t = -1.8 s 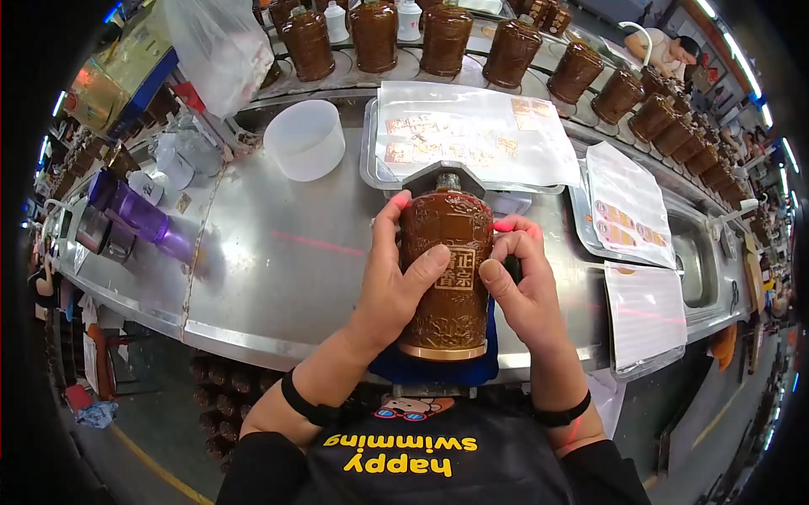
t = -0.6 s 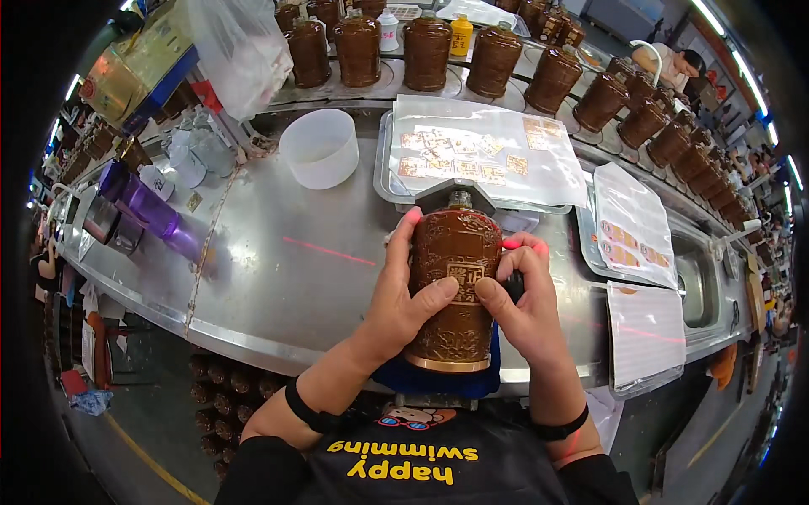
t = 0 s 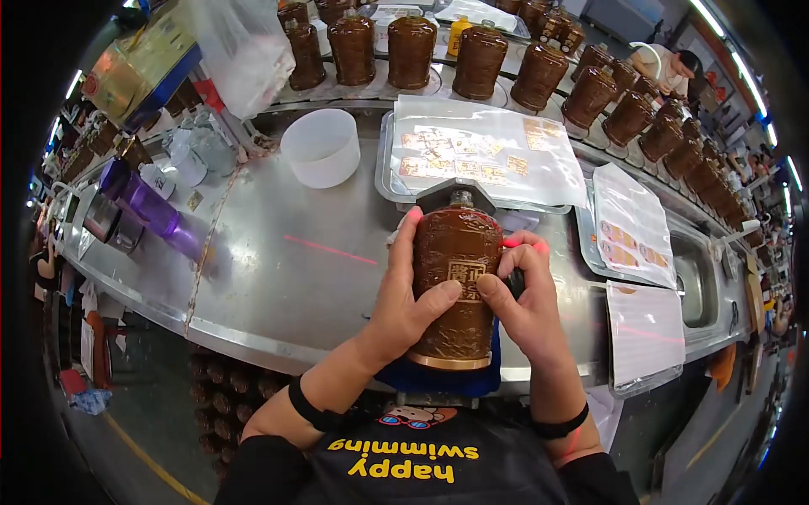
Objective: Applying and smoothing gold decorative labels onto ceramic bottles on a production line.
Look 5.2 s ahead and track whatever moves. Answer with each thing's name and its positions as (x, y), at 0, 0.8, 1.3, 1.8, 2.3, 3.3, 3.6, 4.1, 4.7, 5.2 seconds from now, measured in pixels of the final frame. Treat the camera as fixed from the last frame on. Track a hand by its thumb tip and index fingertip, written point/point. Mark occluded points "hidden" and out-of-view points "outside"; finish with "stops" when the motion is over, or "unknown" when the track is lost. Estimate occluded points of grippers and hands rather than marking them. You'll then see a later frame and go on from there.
brown ceramic bottle with gold label: (455, 285) (457, 280) (453, 278) (455, 275) (470, 279) (457, 275) (438, 268) (432, 271) (431, 306) (123, 409)
green squeegee with black grip: (514, 282) (555, 252) (486, 261) (496, 343) (545, 283) (496, 278) (489, 275) (476, 268) (488, 346) (246, 360)
small white wiping wad: hidden hidden (392, 233) (402, 251) (482, 284) (440, 242) (384, 264) hidden hidden hidden
left hand: (454, 286)/(419, 216) (456, 272)/(419, 212) (460, 274)/(417, 210) (431, 314)/(398, 236) (476, 348)/(494, 273) (427, 304)/(436, 242) (371, 298)/(372, 247) (426, 172)/(451, 180) (407, 228)/(388, 218) (85, 381)/(88, 379)
right hand: (477, 281)/(503, 274) (521, 253)/(531, 223) (465, 235)/(471, 212) (477, 349)/(473, 335) (549, 254)/(549, 250) (497, 271)/(500, 257) (468, 245)/(485, 234) (462, 267)/(479, 249) (464, 357)/(487, 330) (231, 340)/(229, 339)

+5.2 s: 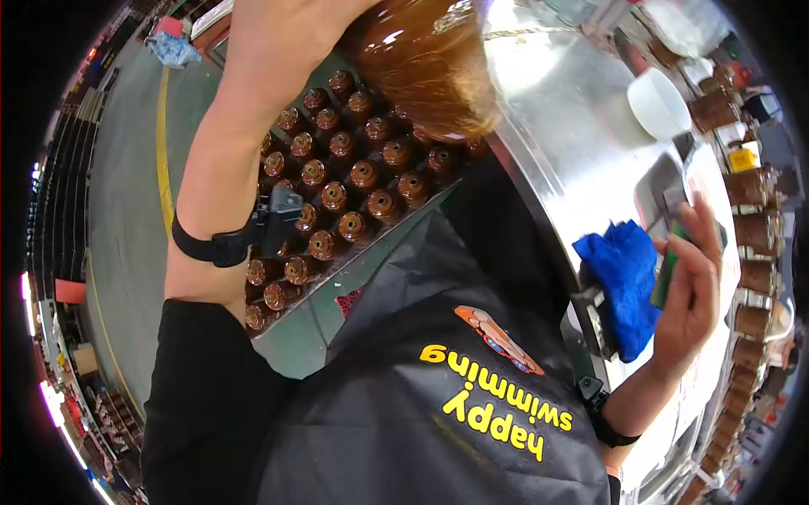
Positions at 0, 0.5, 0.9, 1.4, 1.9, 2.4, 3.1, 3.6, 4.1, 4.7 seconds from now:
brown ceramic bottle with gold label: (423, 66) (358, 49) (405, 47) (411, 54) (416, 60) (421, 65) hidden hidden hidden hidden
small white wiping wad: hidden (317, 31) (375, 28) (410, 54) (416, 58) (387, 68) hidden hidden (512, 126) (667, 139)
brown embossed ceramic bottle: hidden hidden hidden hidden hidden hidden hidden (723, 125) (723, 125) (772, 210)
left hand: outside (351, 29)/(340, 30) (399, 29)/(388, 30) (421, 59)/(418, 56) (425, 65)/(424, 62) (396, 76)/(395, 73) (414, 70)/(416, 68) (447, 153)/(461, 145) (504, 154)/(510, 161) (665, 150)/(662, 132)
right hand: (687, 253)/(671, 239) (491, 131)/(477, 84) (493, 126)/(483, 86) (489, 123)/(494, 91) (499, 118)/(498, 94) (497, 121)/(497, 77) (483, 123)/(473, 89) (618, 124)/(621, 79) (751, 150)/(756, 140) unknown

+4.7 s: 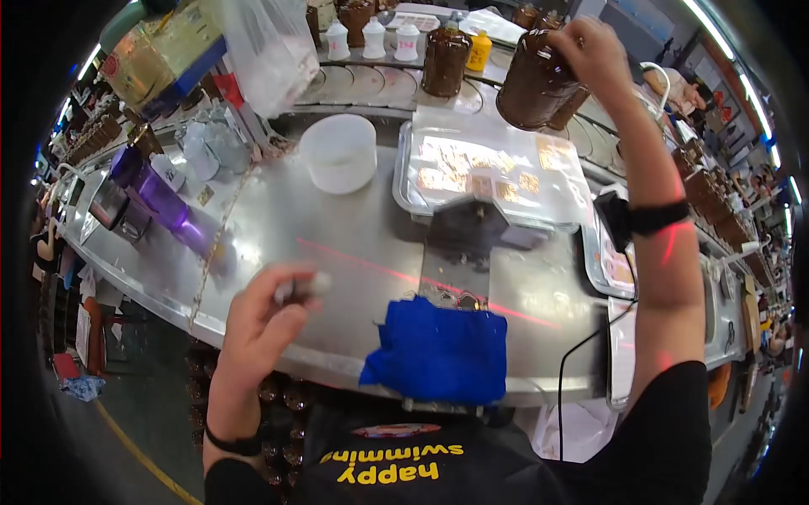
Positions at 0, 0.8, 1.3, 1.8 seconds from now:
brown embossed ceramic bottle: (537, 78) (465, 287) (418, 285) (398, 305)
left hand: (305, 317)/(309, 273) (461, 234)/(486, 244) (405, 239)/(441, 241) (396, 240)/(440, 248)
right hand: (552, 36)/(567, 35) (512, 217)/(493, 217) (645, 272)/(639, 264) (658, 283)/(666, 290)

